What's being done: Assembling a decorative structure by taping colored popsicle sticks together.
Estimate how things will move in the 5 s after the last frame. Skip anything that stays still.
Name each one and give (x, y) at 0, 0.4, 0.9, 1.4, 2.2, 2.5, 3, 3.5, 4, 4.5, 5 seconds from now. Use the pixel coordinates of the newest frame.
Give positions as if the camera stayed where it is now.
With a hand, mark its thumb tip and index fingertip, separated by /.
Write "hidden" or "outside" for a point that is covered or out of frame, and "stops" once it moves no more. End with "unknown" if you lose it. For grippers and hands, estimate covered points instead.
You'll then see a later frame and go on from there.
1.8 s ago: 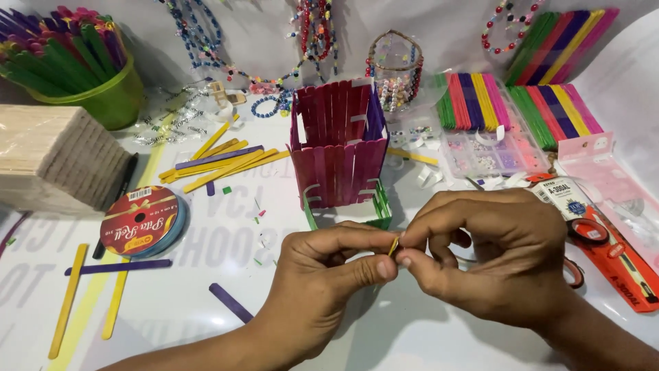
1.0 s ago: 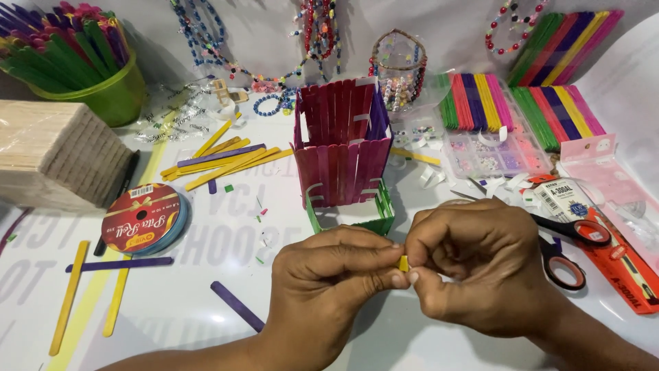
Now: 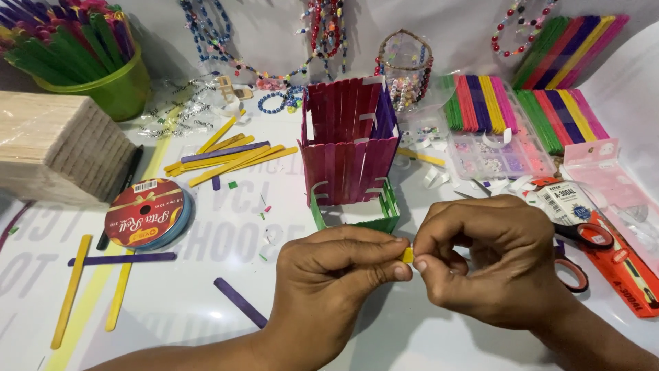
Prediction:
yellow popsicle stick: (408, 256) (406, 256) (406, 286) (403, 286) (377, 241) (329, 180) (269, 134) (330, 206) (346, 205) (359, 203) (416, 140)
white tape backing strip: hidden (411, 264) (414, 259) (405, 282) (398, 267) (393, 249) (500, 196) hidden hidden hidden hidden
left hand: (406, 269)/(403, 253) (406, 271)/(404, 255) (405, 271)/(412, 243) (400, 265)/(411, 240) (353, 211)/(366, 191) (290, 145)/(311, 126) (218, 83)/(233, 58) (295, 140)/(314, 114) (297, 147)/(308, 120) (305, 154)/(311, 129) (264, 111)/(265, 24)
right hand: (415, 257)/(425, 267) (412, 256)/(423, 265) (420, 261)/(430, 269) (418, 252)/(419, 244) (412, 295)/(426, 279) (428, 276)/(439, 281) (522, 194)/(514, 200) (418, 254)/(439, 231) (388, 289)/(415, 292) (413, 273)/(426, 260) (499, 169)/(503, 169)

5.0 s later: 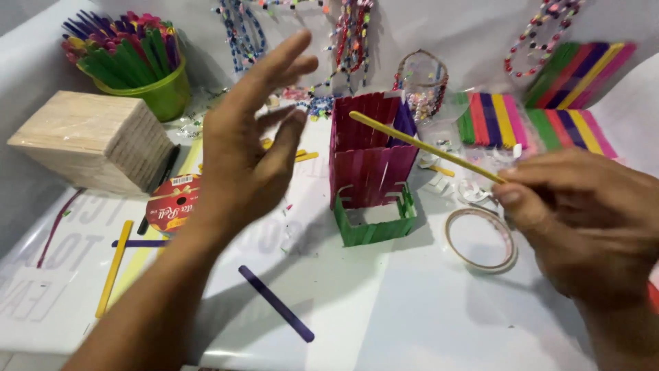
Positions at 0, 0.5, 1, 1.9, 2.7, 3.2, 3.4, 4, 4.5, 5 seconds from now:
yellow popsicle stick: (430, 149) (436, 152) (421, 186) (348, 250) (370, 251) (351, 256) (350, 253) (339, 235) (342, 241) (327, 257)
pink and green popsicle stick organizer: (373, 167) (370, 181) (347, 189) (322, 182) (322, 182) (328, 182) (327, 186) (340, 236) (332, 253) (324, 257)
left hand: (299, 118)/(308, 47) (332, 156)/(335, 157) (342, 192)/(322, 189) (292, 262)/(282, 268) (298, 253)/(245, 121) (308, 245)/(286, 133) (304, 255)/(283, 131) (299, 264)/(288, 191) (290, 254)/(279, 196) outside/(240, 369)
right hand: (505, 178)/(508, 178) (510, 166)/(500, 164) (489, 195)/(481, 188) (396, 250)/(385, 241) (417, 237)/(409, 232) (394, 235)/(392, 238) (399, 233)/(397, 230) (403, 225)/(400, 229) (401, 241)/(395, 248) (387, 247)/(388, 258)

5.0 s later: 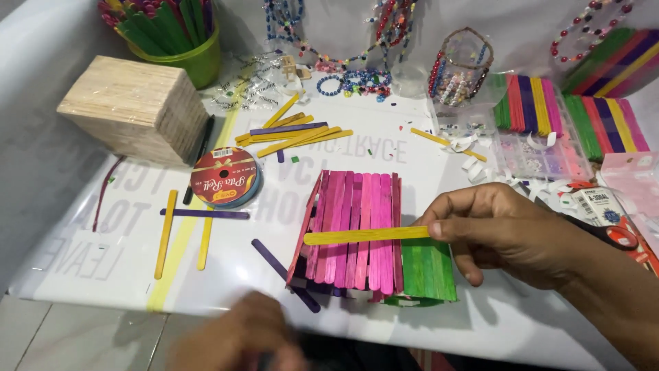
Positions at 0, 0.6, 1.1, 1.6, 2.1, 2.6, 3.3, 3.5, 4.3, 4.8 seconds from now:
yellow popsicle stick: (369, 235) (381, 260) (363, 286) (377, 297) (393, 280) (343, 267) (329, 288) (344, 304) stops
pink and green popsicle stick organizer: (366, 235) (376, 247) (358, 235) (353, 239) (350, 242) (355, 245) (340, 239) (343, 242) (335, 216) (337, 218)
left hand: (284, 336)/(295, 331) (332, 327)/(352, 268) (330, 261)/(338, 217) (317, 286)/(330, 259) (311, 285)/(321, 255) (321, 293)/(328, 265) (281, 308)/(245, 304) (307, 284)/(284, 246) (318, 274)/(280, 241) (325, 270)/(292, 246)
right hand: (428, 230)/(428, 240) (451, 255)/(442, 258) (430, 284)/(423, 290) (443, 300)/(446, 313) (463, 254)/(454, 260) (404, 250)/(397, 249) (386, 259)/(381, 262) (395, 266)/(387, 274) (394, 273)/(392, 281) (396, 270)/(392, 278)

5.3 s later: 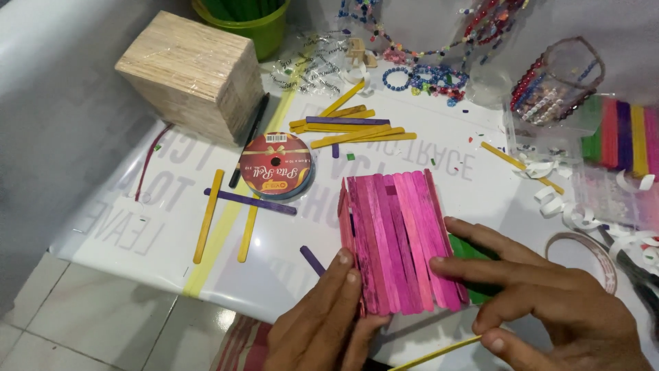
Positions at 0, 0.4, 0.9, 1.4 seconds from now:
yellow popsicle stick: (430, 356) (417, 328) (432, 309) (437, 305)
left hand: (387, 309)/(355, 275) (373, 308)/(367, 282) (382, 303)/(351, 272) (379, 311)/(360, 279)
right hand: (481, 325)/(475, 332) (493, 298)/(497, 316) (499, 287)/(520, 309) (504, 285)/(518, 305)

